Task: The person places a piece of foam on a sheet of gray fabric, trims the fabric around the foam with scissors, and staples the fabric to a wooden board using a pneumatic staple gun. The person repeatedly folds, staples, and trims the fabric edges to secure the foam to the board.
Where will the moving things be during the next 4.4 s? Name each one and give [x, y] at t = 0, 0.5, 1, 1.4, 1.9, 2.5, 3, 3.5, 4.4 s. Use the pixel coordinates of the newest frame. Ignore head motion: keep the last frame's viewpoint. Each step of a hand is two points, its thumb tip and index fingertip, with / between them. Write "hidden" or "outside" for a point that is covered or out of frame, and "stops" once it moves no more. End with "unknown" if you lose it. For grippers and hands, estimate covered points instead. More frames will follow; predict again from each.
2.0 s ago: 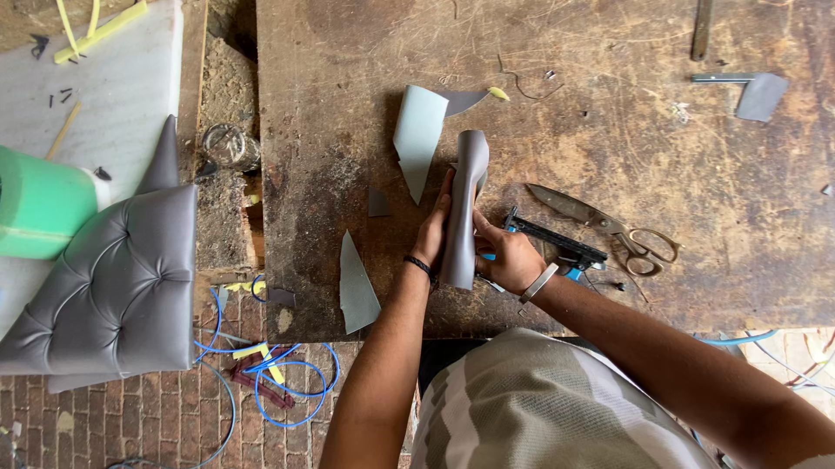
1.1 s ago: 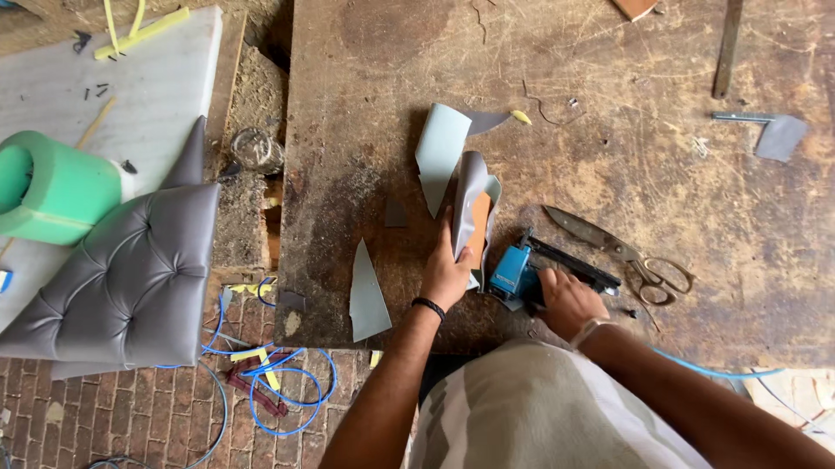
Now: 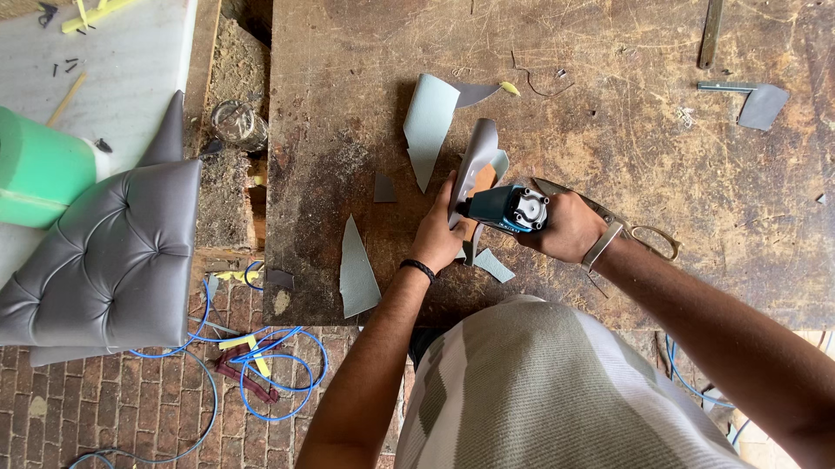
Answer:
wooden board wrapped in gray fabric: [478, 180] [477, 178] [445, 210] [445, 207] [443, 208] [441, 208] [442, 205] [448, 201] [449, 201]
blue pneumatic staple gun: [514, 208] [507, 217] [670, 182] [675, 198] stops
large metal scissors: [616, 224] [616, 224] [616, 224] [618, 207] [617, 235] [552, 274] [542, 276] [543, 286] [549, 287]
left hand: [465, 223]/[449, 170] [466, 226]/[450, 174] [448, 240]/[434, 237] [464, 247]/[457, 243] [491, 231]/[492, 237] [491, 231]/[489, 237] [490, 237]/[488, 243] [493, 242]/[489, 248] [484, 253]/[484, 259]
right hand: [525, 237]/[531, 224] [516, 243]/[534, 246] [643, 211]/[655, 168] [647, 270]/[646, 240] [598, 285]/[617, 302] [575, 324]/[567, 343] [543, 340]/[550, 348] [544, 347]/[550, 358] [567, 344]/[573, 361]

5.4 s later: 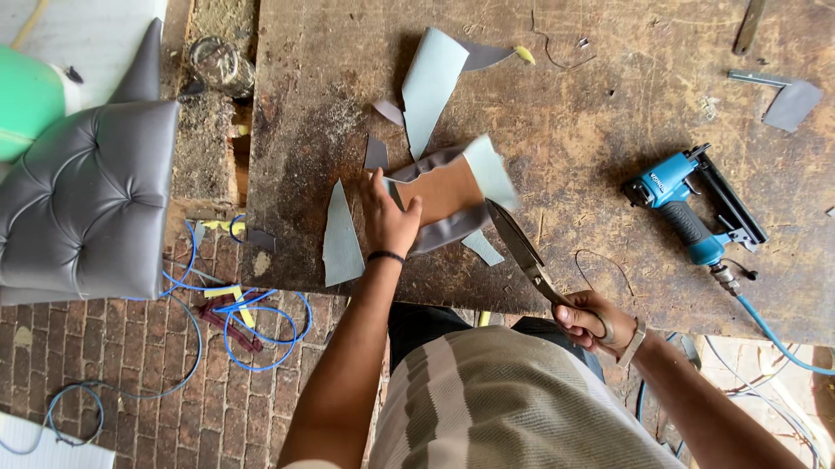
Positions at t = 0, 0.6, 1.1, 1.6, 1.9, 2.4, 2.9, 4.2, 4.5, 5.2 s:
wooden board wrapped in gray fabric: [444, 193] [491, 240] [492, 237] [488, 244] [482, 262] [478, 268] [479, 237] [480, 231] [490, 216] [473, 221]
blue pneumatic staple gun: [689, 202] [689, 202] [689, 202] [689, 202] [689, 202] [689, 202] [689, 202] [689, 202] [689, 202] [710, 174]
large metal scissors: [538, 276] [521, 270] [489, 249] [501, 252] [538, 261] [536, 256] [604, 168] [581, 147] stops
small gray fabric scrap: [388, 112] [353, 65] stops
left hand: [412, 197]/[375, 171] [467, 183]/[459, 194] [464, 180]/[459, 189] [472, 185]/[466, 194] [498, 209]/[486, 216] [504, 225]/[492, 227] [401, 176]/[388, 174] [510, 178]/[506, 192] [508, 180]/[508, 159] [489, 181]/[496, 167]
right hand: [561, 314]/[574, 331] [543, 301]/[548, 331] [490, 285]/[506, 314] [501, 290]/[516, 321] [564, 291]/[556, 318] [547, 285]/[555, 308] [600, 213]/[613, 194] [508, 193]/[512, 205] [516, 193]/[514, 208] [654, 208]/[727, 173]

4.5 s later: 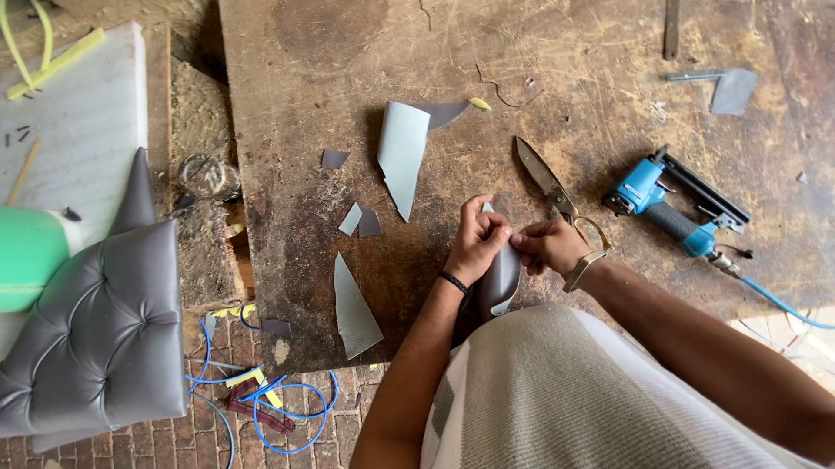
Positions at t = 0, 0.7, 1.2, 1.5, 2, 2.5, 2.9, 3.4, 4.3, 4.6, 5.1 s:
wooden board wrapped in gray fabric: [497, 264] [482, 272] [485, 269] [485, 273] [488, 272] [475, 261] stops
blue pneumatic staple gun: [671, 203] [683, 188] [583, 240] [543, 235] [591, 231] [621, 221] [469, 228] [243, 258] [262, 234] [295, 235] [549, 219]
strip of metal staples: hidden hidden hidden hidden hidden hidden hidden hidden hidden [165, 212] [335, 193]
strip of metal staples: hidden hidden hidden hidden hidden hidden hidden hidden hidden [209, 207] [362, 200]
left hand: [507, 229]/[501, 211] [489, 234]/[491, 219] [491, 234]/[488, 218] [490, 238]/[488, 224] [496, 240]/[491, 223] [555, 235]/[542, 200] [453, 253]/[414, 215] [102, 287]/[94, 281] outside [219, 226]/[208, 219] [371, 188]/[363, 183]
right hand: [516, 239]/[517, 252] [641, 225]/[693, 183] [594, 270]/[597, 261] [558, 267]/[566, 263] [593, 263]/[607, 258] [602, 239]/[604, 233] [471, 242]/[450, 207] [273, 263]/[267, 237] [281, 243]/[287, 222] [315, 249]/[318, 219] [555, 237]/[533, 204]

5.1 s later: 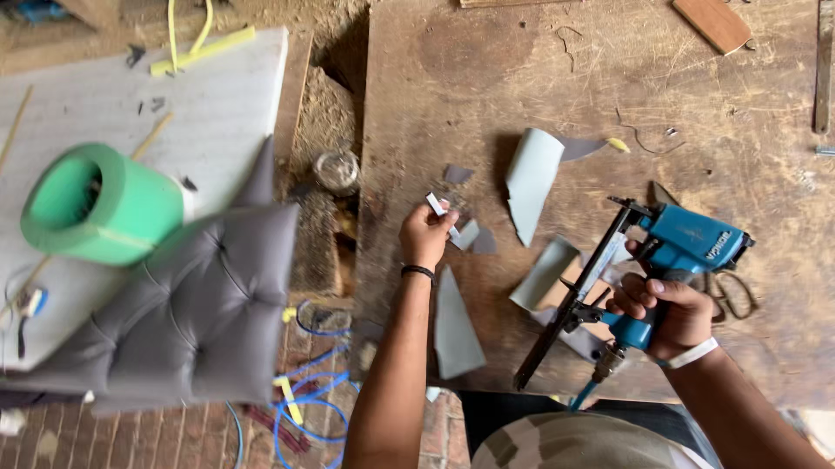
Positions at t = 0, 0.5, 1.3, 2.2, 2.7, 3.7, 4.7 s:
wooden board wrapped in gray fabric: [574, 297] [574, 297] [574, 297] [554, 282] [563, 270] [608, 291] [597, 292]
blue pneumatic staple gun: [659, 267] [799, 271] outside [650, 242] [709, 225] stops
strip of metal staples: [436, 206] [452, 216] stops
strip of metal staples: [445, 219] [676, 240] [788, 214] hidden hidden hidden hidden
left hand: [457, 209]/[448, 203] [699, 244]/[676, 234] [644, 264]/[663, 270] [505, 271]/[470, 262] [532, 274]/[526, 269] [613, 243]/[626, 243] [619, 240]/[624, 249]
right hand: [655, 286]/[628, 252] [754, 286]/[710, 243] outside/[811, 213] [633, 277]/[638, 228] [670, 248]/[667, 214] [643, 265]/[646, 247] outside/[813, 208]

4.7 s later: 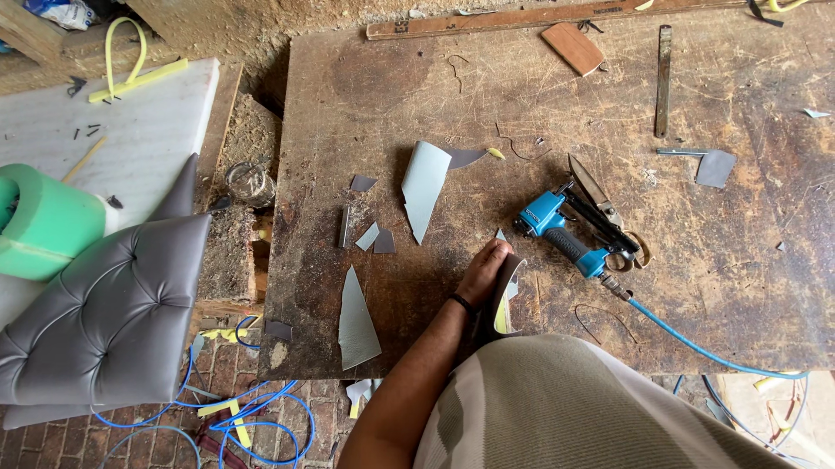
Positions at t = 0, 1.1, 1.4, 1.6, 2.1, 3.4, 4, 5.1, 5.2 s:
wooden board wrapped in gray fabric: [497, 297] [500, 297] [501, 301] [507, 295] [505, 296] [485, 304] [486, 303] [485, 295] [487, 281]
blue pneumatic staple gun: [568, 229] [568, 229] [568, 229] [568, 229] [568, 229] [542, 269] [540, 270] [555, 267] [569, 272]
left hand: [505, 246]/[512, 255] [510, 245]/[516, 253] [512, 250]/[516, 261] [517, 249]/[520, 260] [511, 263]/[492, 249] [491, 274]/[483, 257] [491, 276]/[482, 257] [491, 263]/[485, 251] [499, 252]/[492, 238]
right hand: [638, 187]/[607, 199] [535, 217]/[530, 237] [516, 263]/[522, 273] [525, 261]/[526, 272] [513, 259]/[507, 263] [543, 299]/[552, 301] [546, 301]/[554, 303] [559, 301]/[563, 276] [561, 308]/[561, 270]

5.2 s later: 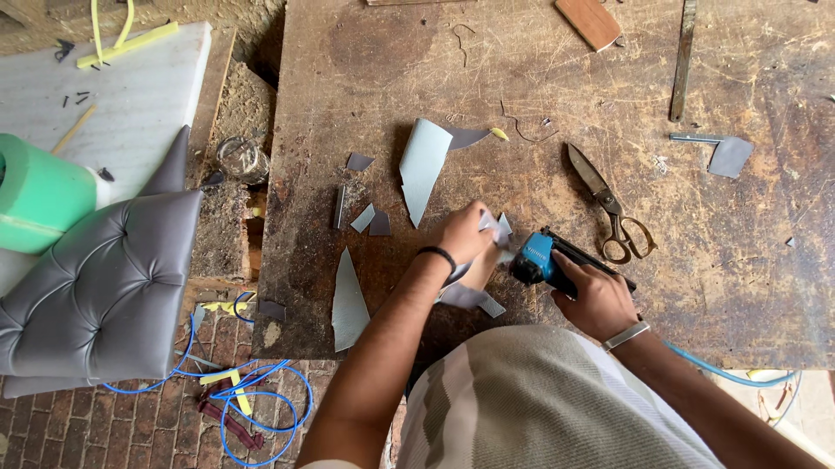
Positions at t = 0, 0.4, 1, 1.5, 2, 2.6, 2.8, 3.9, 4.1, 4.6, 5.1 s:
wooden board wrapped in gray fabric: [478, 264] [510, 234] [498, 225] [496, 228] [498, 228] [504, 222] [507, 217] [499, 225] stops
blue pneumatic staple gun: [558, 264] [539, 279] [539, 279] [539, 279] [539, 279] [539, 279] [539, 279] [539, 279] [543, 280] [516, 286] [501, 275]
left hand: [491, 235]/[484, 219] [497, 213]/[501, 196] [475, 241]/[476, 213] [477, 243]/[475, 221] [473, 240]/[469, 228] [473, 243]/[470, 221] [473, 241]/[473, 220] [487, 247]/[472, 216] [482, 243]/[467, 215] stops
right hand: [553, 294]/[554, 255] [519, 266]/[511, 222] [486, 237]/[485, 212] [481, 230]/[478, 222] [476, 244]/[472, 232] [487, 224]/[487, 236] [477, 228]/[473, 235] [513, 264]/[512, 262] [548, 312]/[560, 276] [534, 294]/[548, 290] [518, 289]/[526, 286]

